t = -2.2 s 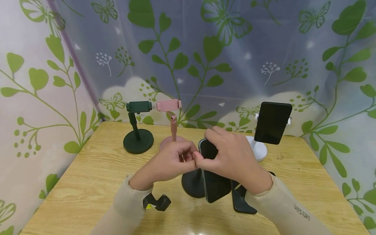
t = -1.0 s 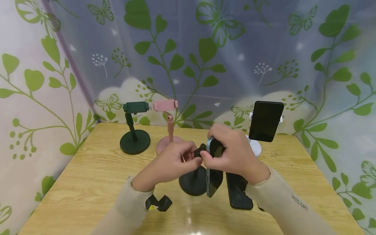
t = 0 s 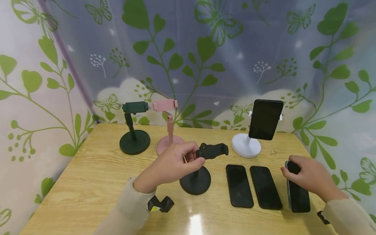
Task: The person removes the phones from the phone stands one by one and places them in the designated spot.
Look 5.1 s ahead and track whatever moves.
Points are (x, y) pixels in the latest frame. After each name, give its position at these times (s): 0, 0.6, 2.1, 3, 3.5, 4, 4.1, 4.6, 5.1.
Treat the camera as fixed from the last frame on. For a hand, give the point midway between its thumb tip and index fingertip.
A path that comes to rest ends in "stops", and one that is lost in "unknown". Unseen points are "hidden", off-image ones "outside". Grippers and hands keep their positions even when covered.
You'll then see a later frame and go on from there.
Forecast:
right hand: (282, 166) (275, 170) (272, 170) (240, 146) (222, 145) stops

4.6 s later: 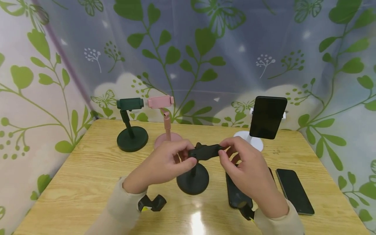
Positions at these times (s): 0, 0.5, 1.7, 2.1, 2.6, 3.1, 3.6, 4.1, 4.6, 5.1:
black phone stand: (194, 168) (195, 168) (209, 130) (209, 131) (209, 131) (210, 128) stops
white phone stand: (250, 135) (250, 135) (250, 135) (250, 135) (250, 135) (250, 135) (250, 135) (251, 138) (244, 135) (243, 140)
left hand: (195, 158) (197, 156) (207, 116) (208, 115) (206, 116) (224, 147) (243, 126) (253, 112) (255, 122) (257, 122)
right hand: (218, 149) (218, 148) (237, 137) (236, 142) (227, 147) (231, 145) (274, 121) (279, 121) (277, 122) (276, 124)

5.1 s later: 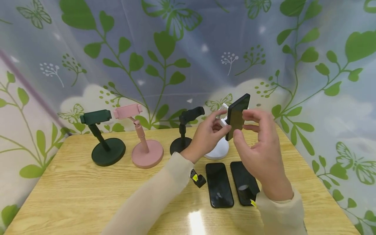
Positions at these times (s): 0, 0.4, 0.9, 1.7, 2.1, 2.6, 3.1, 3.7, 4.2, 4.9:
large black phone: (237, 116) (236, 117) (234, 111) (185, 144) (168, 162) (164, 167) (164, 167) (165, 165) (164, 162) (157, 162)
white phone stand: (219, 138) (221, 140) (227, 139) (170, 184) (141, 191) (128, 188) (129, 190) (128, 191) (118, 193) (139, 193)
left hand: (227, 120) (225, 119) (222, 114) (176, 145) (163, 162) (163, 166) (163, 168) (161, 165) (161, 163) (162, 162)
right hand: (238, 122) (241, 121) (243, 120) (220, 132) (196, 143) (185, 152) (182, 156) (182, 152) (185, 140) (158, 151)

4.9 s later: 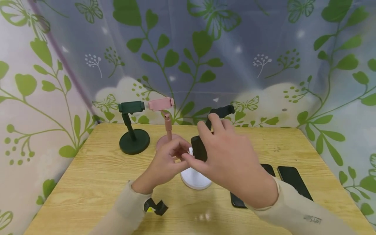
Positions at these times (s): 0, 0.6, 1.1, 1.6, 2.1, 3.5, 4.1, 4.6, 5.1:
large black phone: (200, 149) (195, 149) (196, 150) (198, 153) (200, 153) (210, 162) (217, 163) stops
white phone stand: (196, 172) (194, 172) (195, 171) (194, 168) (195, 168) (194, 168) (196, 164) stops
right hand: (194, 142) (196, 145) (200, 144) (201, 145) (201, 145) (201, 138) (207, 138) stops

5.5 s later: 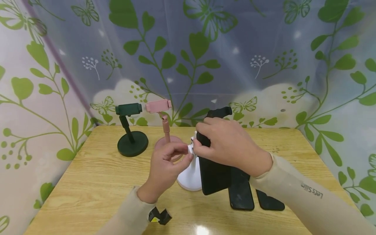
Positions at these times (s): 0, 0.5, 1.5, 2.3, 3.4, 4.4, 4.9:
large black phone: (214, 166) (216, 162) (249, 160) (330, 179) (318, 190) (305, 181) (305, 181)
right hand: (202, 140) (203, 140) (240, 135) (304, 152) (292, 164) (243, 133) (213, 133)

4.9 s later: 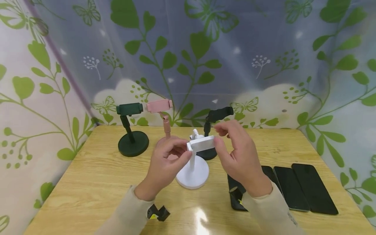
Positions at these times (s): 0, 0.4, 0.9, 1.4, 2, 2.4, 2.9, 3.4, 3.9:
white phone stand: (193, 161) (192, 161) (193, 161) (192, 162) (192, 170) (216, 152) (256, 125) (246, 124) hidden
left hand: (191, 148) (190, 150) (189, 149) (189, 150) (187, 155) (182, 149) (181, 150) (184, 149) unknown
right hand: (215, 133) (211, 137) (209, 140) (208, 141) (222, 142) (256, 133) (280, 107) (266, 110) unknown

